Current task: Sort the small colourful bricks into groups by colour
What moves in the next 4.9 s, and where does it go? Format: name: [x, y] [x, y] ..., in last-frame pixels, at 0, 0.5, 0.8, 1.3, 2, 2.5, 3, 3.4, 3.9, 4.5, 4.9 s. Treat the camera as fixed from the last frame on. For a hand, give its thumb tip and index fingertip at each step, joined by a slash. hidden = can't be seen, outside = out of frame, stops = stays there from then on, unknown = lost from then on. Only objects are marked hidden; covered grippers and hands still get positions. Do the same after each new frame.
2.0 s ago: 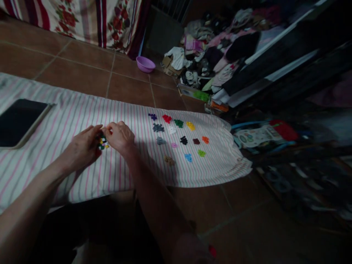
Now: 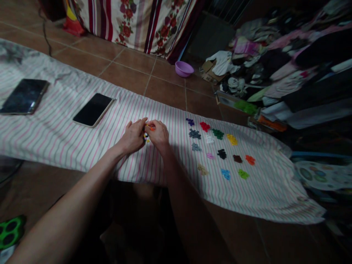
small yellow bricks: [147, 124] [152, 123] [161, 127] [164, 131] [176, 136] [240, 145] [236, 143] [234, 142] hidden hidden hidden
left hand: [141, 133]/[148, 120] [142, 129]/[147, 119] [140, 146]/[138, 130] [145, 140]/[142, 126] [149, 133]/[148, 124] [150, 130]/[146, 122] [148, 130]/[146, 123] [142, 133]/[141, 126] [140, 145]/[138, 129] [136, 142]/[139, 132] [136, 141]/[139, 132]
right hand: [147, 127]/[147, 126] [152, 124]/[152, 124] [162, 128]/[162, 128] [164, 131]/[165, 132] [178, 138]/[178, 138] [239, 146]/[240, 145] unknown

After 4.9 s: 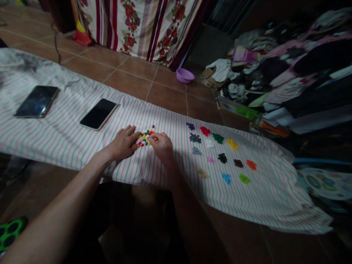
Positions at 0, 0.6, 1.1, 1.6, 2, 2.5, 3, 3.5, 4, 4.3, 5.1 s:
small black brick: [149, 136] [150, 135] [156, 136] [175, 136] [190, 139] [222, 155] [228, 159] [227, 161] [228, 160] hidden hidden
right hand: [150, 138]/[149, 140] [151, 137]/[149, 137] [157, 138]/[156, 138] [176, 137]/[173, 137] [192, 141]/[189, 138] [226, 153]/[227, 150] [233, 162]/[229, 159] [232, 164]/[227, 160] [232, 164]/[228, 159] [226, 152]/[222, 148] [147, 142]/[145, 140]

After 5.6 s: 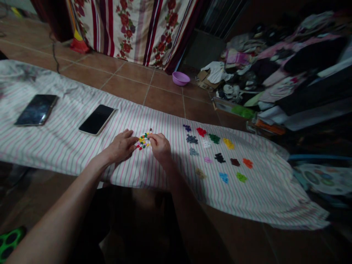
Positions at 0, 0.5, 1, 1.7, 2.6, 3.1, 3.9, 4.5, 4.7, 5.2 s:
small white bricks: hidden [145, 138] [144, 139] [147, 136] [186, 130] [212, 143] [210, 144] hidden hidden hidden
left hand: [135, 145]/[139, 141] [134, 144]/[139, 141] [135, 142]/[139, 141] [135, 142]/[139, 141] [135, 142]/[137, 140] [135, 143]/[137, 140] [134, 142]/[137, 139] [139, 138]/[141, 138] stops
right hand: [151, 138]/[146, 137] [147, 139]/[144, 138] [145, 140]/[145, 141] [147, 137]/[147, 137] [186, 133]/[186, 131] [215, 146]/[213, 142] [213, 146]/[211, 142] [171, 136]/[165, 133] [156, 136]/[151, 134] [147, 137]/[142, 134]

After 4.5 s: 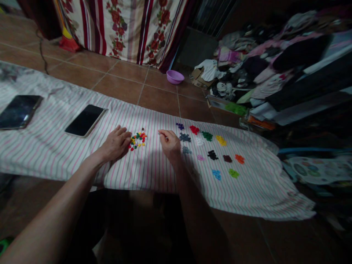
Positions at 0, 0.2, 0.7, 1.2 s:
right hand: [162, 135]/[157, 132] [148, 136]/[143, 134] [138, 137]/[133, 134] [138, 137]/[136, 136]

